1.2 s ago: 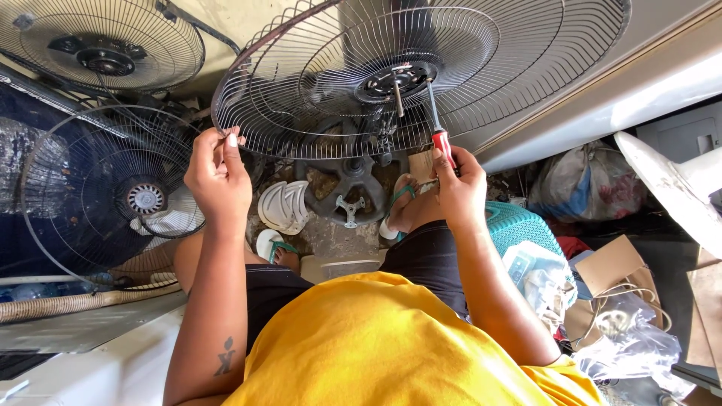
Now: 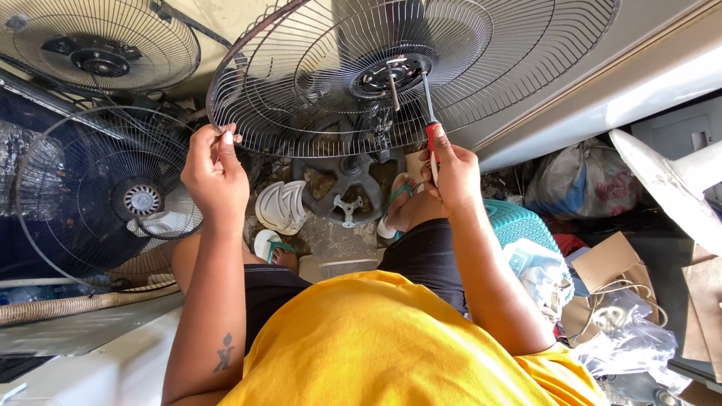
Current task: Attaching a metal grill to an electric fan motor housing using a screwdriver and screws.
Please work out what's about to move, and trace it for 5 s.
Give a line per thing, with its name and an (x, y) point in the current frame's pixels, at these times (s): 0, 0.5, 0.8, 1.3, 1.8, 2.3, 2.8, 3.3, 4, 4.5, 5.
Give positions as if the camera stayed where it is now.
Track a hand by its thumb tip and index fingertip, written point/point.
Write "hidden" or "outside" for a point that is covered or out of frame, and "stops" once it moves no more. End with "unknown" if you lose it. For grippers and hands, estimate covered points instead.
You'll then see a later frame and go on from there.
red-handled screwdriver: (432, 129) (429, 130) (429, 131) (429, 135) (430, 135) (426, 140) (418, 177) (382, 153) (378, 137) (368, 138) (394, 201)
left hand: (224, 132)/(225, 129) (223, 129)/(225, 126) (221, 127)/(223, 123) (219, 124)/(222, 120) (218, 123)/(220, 119) (218, 122)/(221, 118) (220, 121)/(223, 118) (225, 124)/(227, 123) (226, 127)/(229, 126) (227, 123)/(229, 123) (219, 108)/(220, 110)
right hand: (439, 125)/(424, 158) (440, 124)/(424, 160) (440, 125)/(424, 160) (439, 128)/(424, 161) (438, 129)/(424, 161) (435, 136)/(419, 164) (420, 181)/(409, 197) (387, 166)/(377, 179) (382, 146)/(374, 161) (378, 135)/(363, 159) (390, 206)/(389, 215)

